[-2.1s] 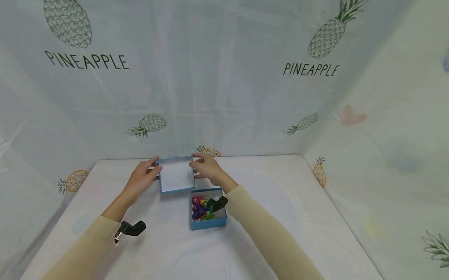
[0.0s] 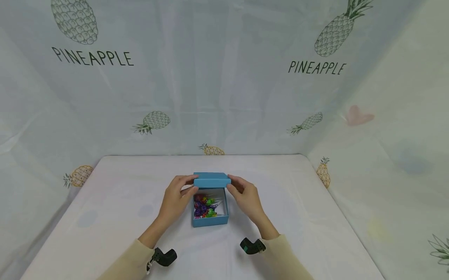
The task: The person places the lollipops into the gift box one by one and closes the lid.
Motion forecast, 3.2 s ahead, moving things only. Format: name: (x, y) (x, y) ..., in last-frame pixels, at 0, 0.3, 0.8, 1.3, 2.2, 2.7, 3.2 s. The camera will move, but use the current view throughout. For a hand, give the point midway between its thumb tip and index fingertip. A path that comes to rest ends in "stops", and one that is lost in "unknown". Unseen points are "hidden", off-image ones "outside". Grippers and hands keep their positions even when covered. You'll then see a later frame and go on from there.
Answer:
blue gift box lid: (211, 180) (211, 182) (211, 187) (211, 196) (210, 201) stops
left hand: (198, 185) (197, 188) (196, 194) (195, 204) (194, 209) stops
right hand: (228, 182) (228, 186) (229, 196) (229, 207) (229, 209) stops

